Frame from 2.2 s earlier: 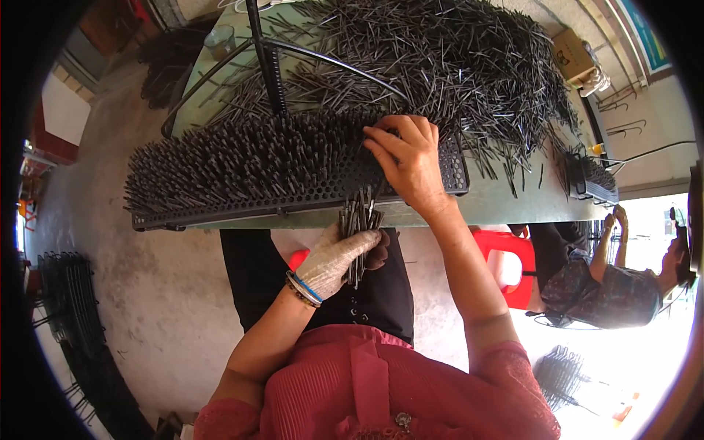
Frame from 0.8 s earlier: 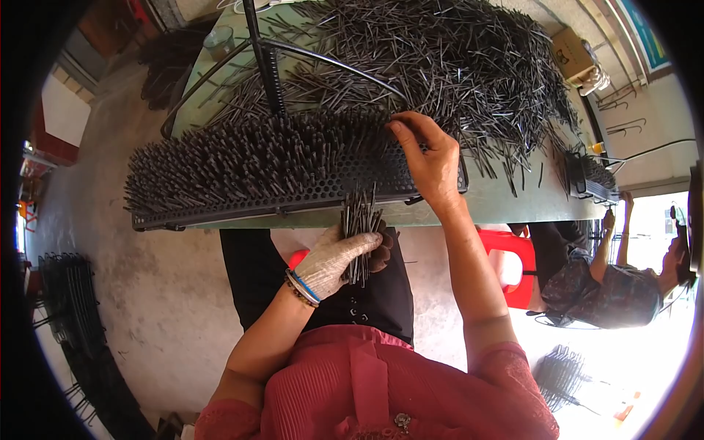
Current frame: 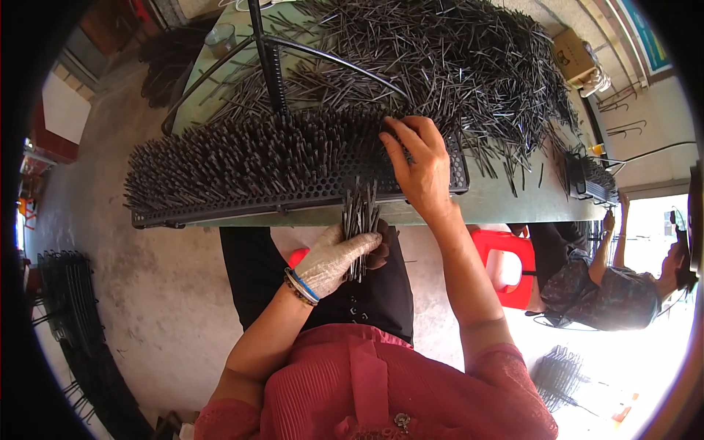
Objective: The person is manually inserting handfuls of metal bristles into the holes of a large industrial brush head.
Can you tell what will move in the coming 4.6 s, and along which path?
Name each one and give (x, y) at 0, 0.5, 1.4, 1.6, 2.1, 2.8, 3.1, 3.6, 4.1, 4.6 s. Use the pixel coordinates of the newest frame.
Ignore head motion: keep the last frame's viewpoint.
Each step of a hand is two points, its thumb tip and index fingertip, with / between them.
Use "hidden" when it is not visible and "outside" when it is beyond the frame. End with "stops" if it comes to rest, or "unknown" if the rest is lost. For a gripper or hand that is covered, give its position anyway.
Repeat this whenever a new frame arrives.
right hand: (387, 135)/(392, 124) (394, 153)/(392, 152) (353, 143)/(355, 128) (352, 145)/(352, 127) (373, 140)/(371, 126) (410, 118)/(407, 120) (380, 135)/(386, 128) (375, 139)/(377, 129) (384, 146)/(388, 138) (405, 147)/(403, 148)

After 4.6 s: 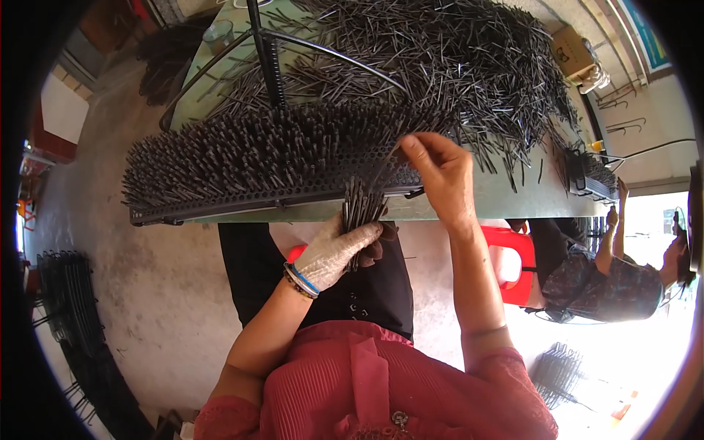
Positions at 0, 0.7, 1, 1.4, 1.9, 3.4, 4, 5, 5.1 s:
right hand: (405, 141)/(403, 142) (416, 113)/(414, 108) (415, 122)/(414, 115) (395, 135)/(397, 126) (384, 134)/(385, 122) (405, 116)/(404, 112) (365, 134)/(372, 122) (354, 149)/(352, 136) (355, 148)/(353, 135)

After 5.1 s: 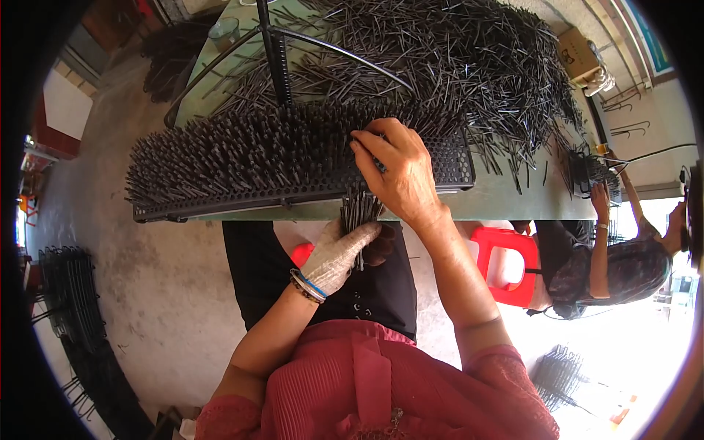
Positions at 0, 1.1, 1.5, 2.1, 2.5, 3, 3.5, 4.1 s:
right hand: (361, 148)/(360, 134) (376, 147)/(380, 135) (405, 143)/(403, 141) (399, 127)/(404, 118) (388, 136)/(394, 124) (381, 139)/(383, 126) (372, 151)/(366, 137) (380, 190)/(377, 186)

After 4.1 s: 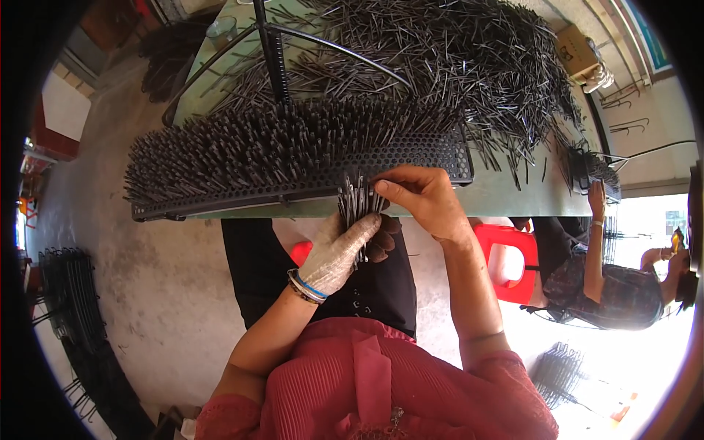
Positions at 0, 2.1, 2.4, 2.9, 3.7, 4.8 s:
right hand: (377, 186)/(374, 183) (395, 128)/(397, 114) (389, 134)/(394, 119) (390, 140)/(393, 127) (392, 141)/(396, 134) (372, 183)/(378, 173)

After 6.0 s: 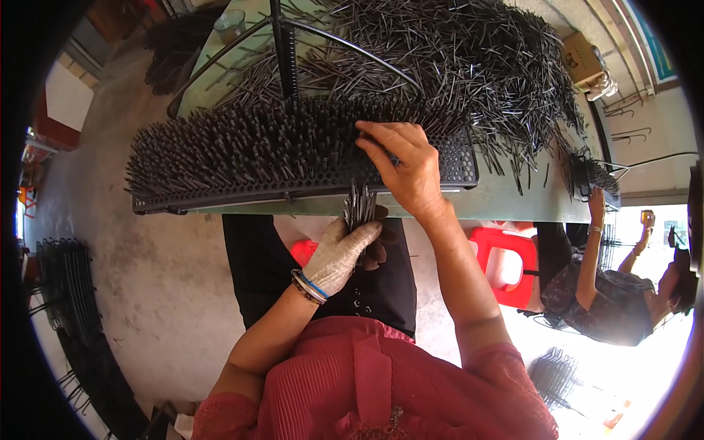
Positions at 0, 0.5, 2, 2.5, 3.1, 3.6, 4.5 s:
right hand: (366, 144)/(363, 127) (372, 193)/(376, 183) (401, 138)/(414, 123) (386, 147)/(393, 127) (390, 154)/(396, 139) (388, 156)/(386, 150) (373, 137)/(379, 126)

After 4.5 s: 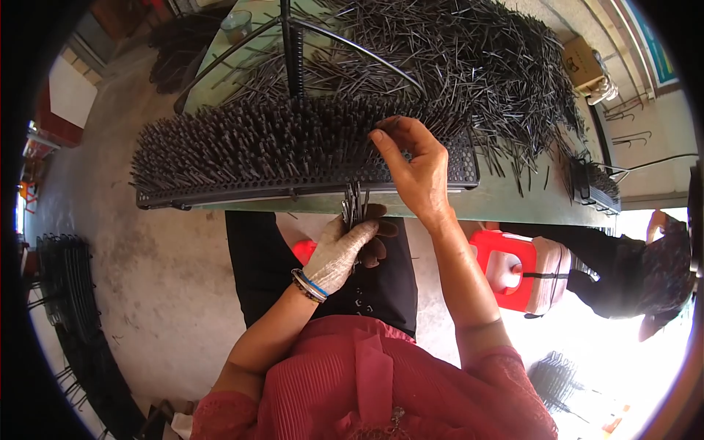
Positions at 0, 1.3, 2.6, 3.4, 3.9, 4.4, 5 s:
right hand: (377, 136)/(382, 126) (365, 150)/(367, 136) (392, 129)/(396, 115) (388, 137)/(391, 124) (371, 151)/(370, 133) (372, 176)/(381, 154) (385, 152)/(383, 149)

